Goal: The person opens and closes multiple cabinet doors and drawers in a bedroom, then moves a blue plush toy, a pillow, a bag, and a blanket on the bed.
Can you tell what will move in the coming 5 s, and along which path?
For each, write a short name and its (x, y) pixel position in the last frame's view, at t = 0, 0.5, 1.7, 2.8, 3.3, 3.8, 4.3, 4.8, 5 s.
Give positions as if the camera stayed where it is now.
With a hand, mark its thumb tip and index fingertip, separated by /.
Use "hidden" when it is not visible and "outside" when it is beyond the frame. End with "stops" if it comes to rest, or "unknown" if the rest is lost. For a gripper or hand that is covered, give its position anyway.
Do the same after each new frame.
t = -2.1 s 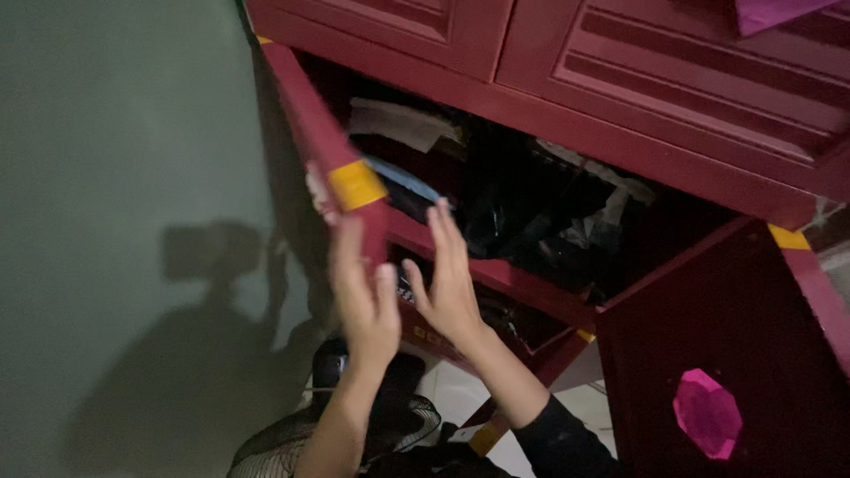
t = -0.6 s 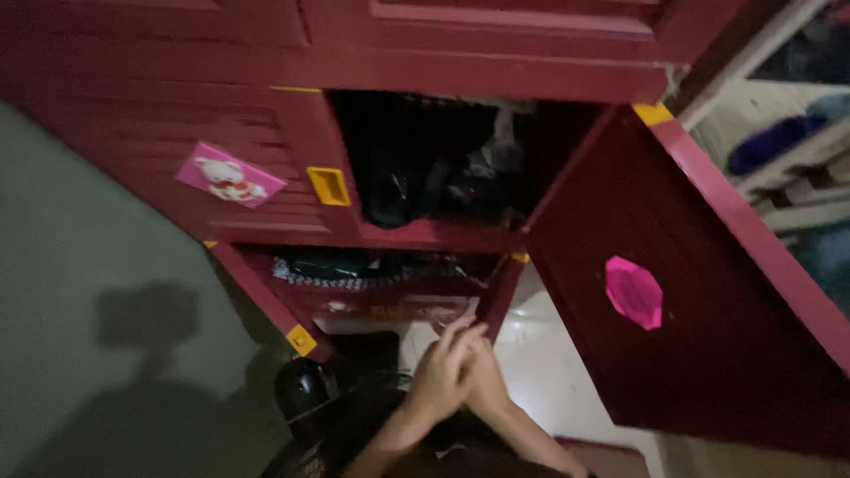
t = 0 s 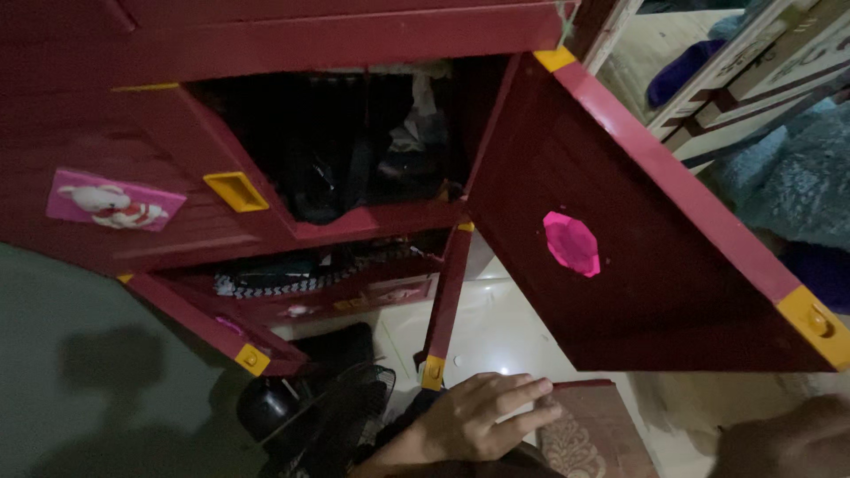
maroon cabinet door with green-shirted bear: (604, 246) (530, 226) (495, 142) (467, 144) stops
maroon cabinet door with pink sticker: (206, 327) (206, 327) (206, 327) (268, 236) (285, 255) (305, 239) (302, 245) (283, 223) (283, 223)
maroon cabinet door with pink sticker: (445, 303) (445, 303) (445, 303) (482, 298) (474, 311) (478, 296) (479, 292) (446, 246) (428, 228)
left hand: (542, 415)/(555, 404) (487, 434)/(488, 403) (420, 278)/(379, 230) (341, 273)/(321, 265) (336, 226)/(334, 224) (325, 240)/(345, 234) (324, 238)/(359, 231) (368, 332)/(358, 326) (373, 329)/(365, 324)
right hand: (612, 382)/(629, 363) (564, 373)/(560, 340) (327, 108)/(294, 70) (467, 319)/(469, 289) (472, 319)/(471, 307) (475, 300)/(477, 294) (473, 296)/(476, 288) (430, 239)/(430, 248) (411, 229)/(408, 227)

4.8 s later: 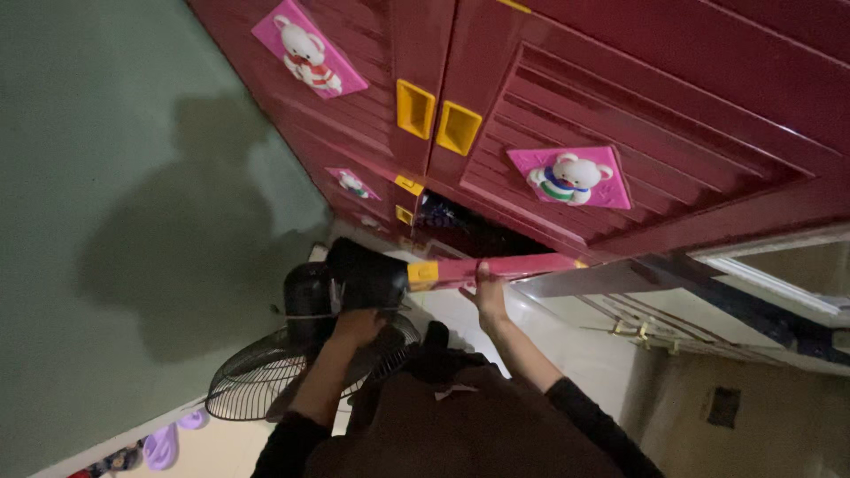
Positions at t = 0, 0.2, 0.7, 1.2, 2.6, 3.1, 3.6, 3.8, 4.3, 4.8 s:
maroon cabinet door with pink sticker: (359, 186) (359, 186) (349, 206) (349, 207) (325, 223) (325, 223) hidden hidden hidden hidden
maroon cabinet door with pink sticker: (494, 270) (484, 245) (473, 259) (471, 258) (437, 284) (437, 284) (437, 284) hidden hidden hidden
left hand: (388, 318)/(381, 308) (393, 317)/(388, 309) (384, 218)/(402, 226) (380, 213)/(408, 216) (415, 451)/(427, 444) outside outside outside outside outside
right hand: (482, 258)/(478, 265) (468, 241)/(466, 237) (458, 253)/(457, 245) (462, 252)/(460, 242) (429, 441)/(423, 430) outside outside outside outside outside

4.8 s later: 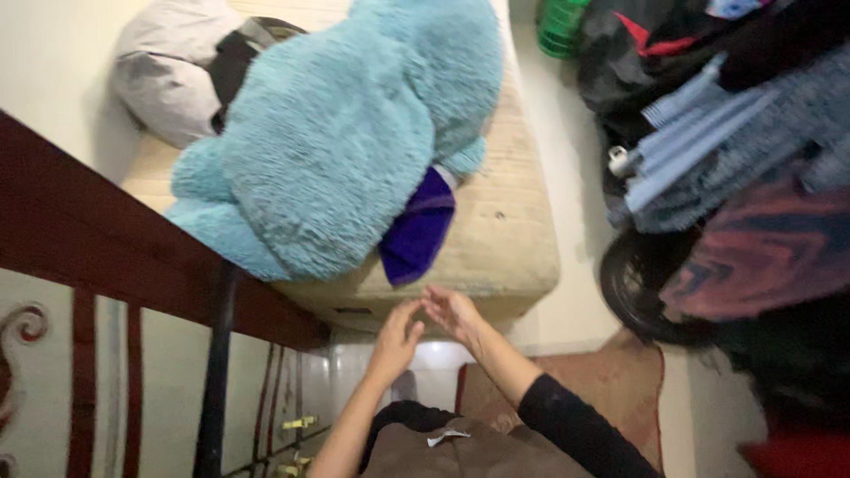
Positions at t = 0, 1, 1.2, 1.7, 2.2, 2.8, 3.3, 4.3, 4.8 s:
large blue plush toy: (339, 146) (365, 157) (378, 166) (409, 228) (514, 295) outside (560, 407) (555, 349) (555, 349)
left hand: (419, 322)/(414, 298) (388, 188)/(376, 183) (384, 194)/(369, 184) (391, 197)/(379, 166) (491, 265)/(497, 236) (539, 424)/(531, 393) (545, 388)/(546, 378) (483, 283)/(486, 272) (433, 191)/(437, 183)
right hand: (435, 289)/(427, 287) (422, 142)/(441, 138) (442, 177)/(448, 172) (491, 282)/(482, 276) (640, 374)/(662, 356) (599, 428)/(612, 434) (623, 451)/(633, 461) (496, 278)/(492, 276) (463, 184)/(458, 182)

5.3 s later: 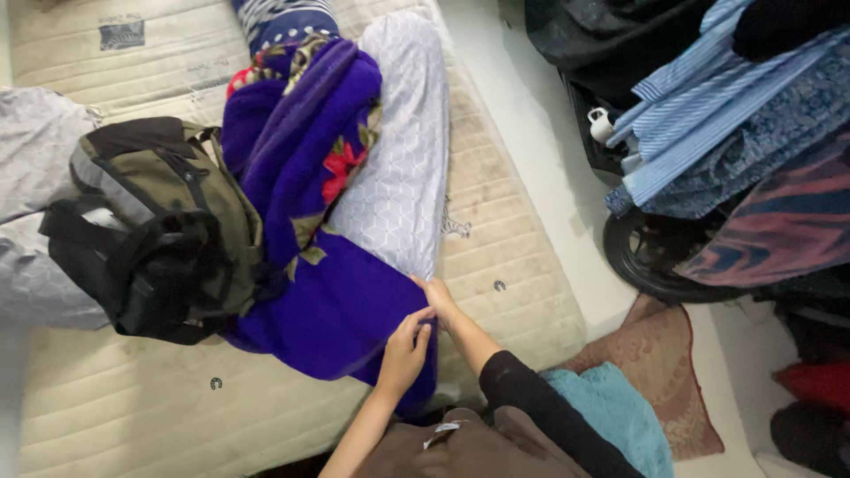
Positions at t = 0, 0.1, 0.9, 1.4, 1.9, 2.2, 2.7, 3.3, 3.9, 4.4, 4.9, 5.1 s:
grey patterned bolster pillow: (396, 153) (397, 150) (509, 279) (677, 408) outside outside outside outside (678, 464) stops
olive and black backpack: (157, 228) (157, 228) (157, 228) (157, 228) (157, 228) (157, 228) (157, 228) (157, 228) (157, 228) (157, 228) (157, 228) (203, 221)
left hand: (427, 326)/(430, 308) (429, 326)/(433, 307) (470, 330)/(436, 303) (590, 376)/(577, 366) outside/(634, 454) outside outside/(597, 461) outside/(592, 477) (573, 463)/(569, 443) (514, 348)/(513, 327) (297, 288)/(226, 282) (289, 279)/(196, 284)
right hand: (413, 276)/(407, 283) (417, 276)/(411, 278) (585, 401)/(574, 383) outside outside outside outside outside outside (613, 391)/(622, 382) (538, 360)/(536, 347) (545, 362)/(542, 349)

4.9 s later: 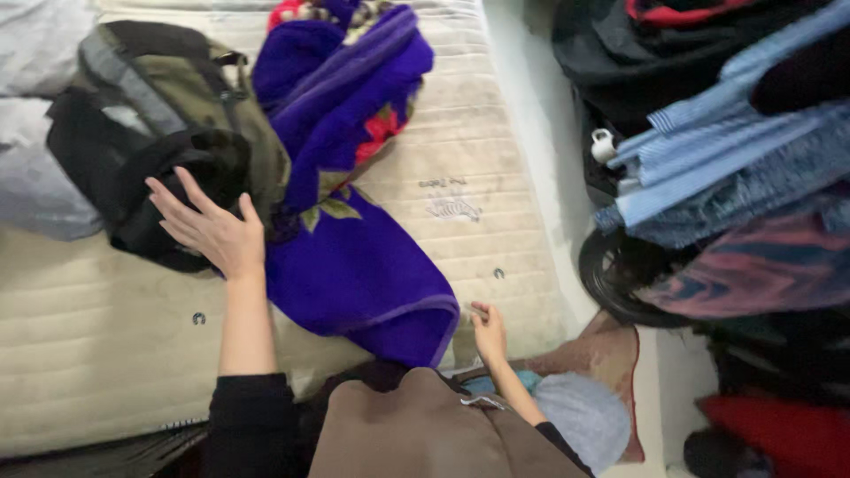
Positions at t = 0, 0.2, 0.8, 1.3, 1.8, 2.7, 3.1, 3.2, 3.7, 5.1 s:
grey patterned bolster pillow: (582, 414) (582, 414) (582, 414) (592, 400) (598, 365) (572, 270) stops
purple floral blanket: (339, 186) (339, 186) (339, 186) (339, 186) (339, 186) (339, 186) (339, 186) (339, 186) (339, 186) (385, 34)
olive and black backpack: (166, 139) (183, 138) (191, 162) stops
left hand: (249, 198)/(182, 174) (245, 191)/(158, 177) (455, 263)/(448, 220) (521, 322)/(557, 297) (521, 287)/(544, 264) (565, 250)/(527, 217) (564, 242)/(535, 206) (561, 233)/(537, 198) (560, 150)/(534, 147) (494, 82)/(476, 102)
right hand: (475, 316)/(476, 305) (480, 318)/(481, 307) (504, 370)/(509, 365) (518, 433)/(522, 418) (531, 391)/(534, 383) (672, 288)/(664, 282) (648, 229)/(642, 223) (634, 223)/(626, 217) (589, 102)/(579, 100) (445, 26)/(425, 15)

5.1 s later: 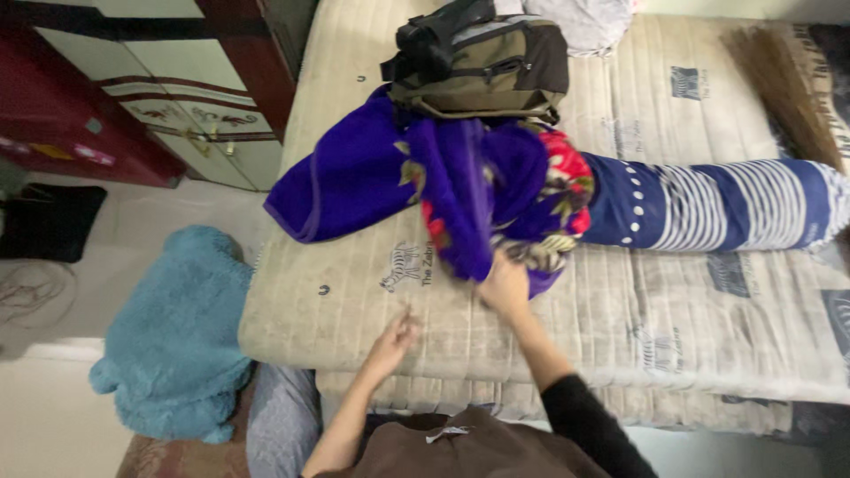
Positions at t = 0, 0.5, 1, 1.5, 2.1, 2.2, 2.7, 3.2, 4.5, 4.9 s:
purple floral blanket: (452, 186) (435, 231) (393, 261) (294, 283) (60, 401) outside outside (104, 372) (170, 335) (170, 335)
left hand: (413, 330)/(406, 307) (406, 287)/(420, 288) (346, 344)/(368, 345) (150, 381)/(181, 348) outside outside outside (87, 354)/(77, 340) (398, 326)/(401, 313) (458, 283)/(461, 272)
right hand: (471, 274)/(490, 254) (432, 393)/(438, 349) (484, 264)/(507, 256) (392, 267)/(405, 225) (55, 363)/(47, 351) outside outside (111, 343)/(124, 331) (446, 308)/(450, 299) (546, 222)/(535, 235)

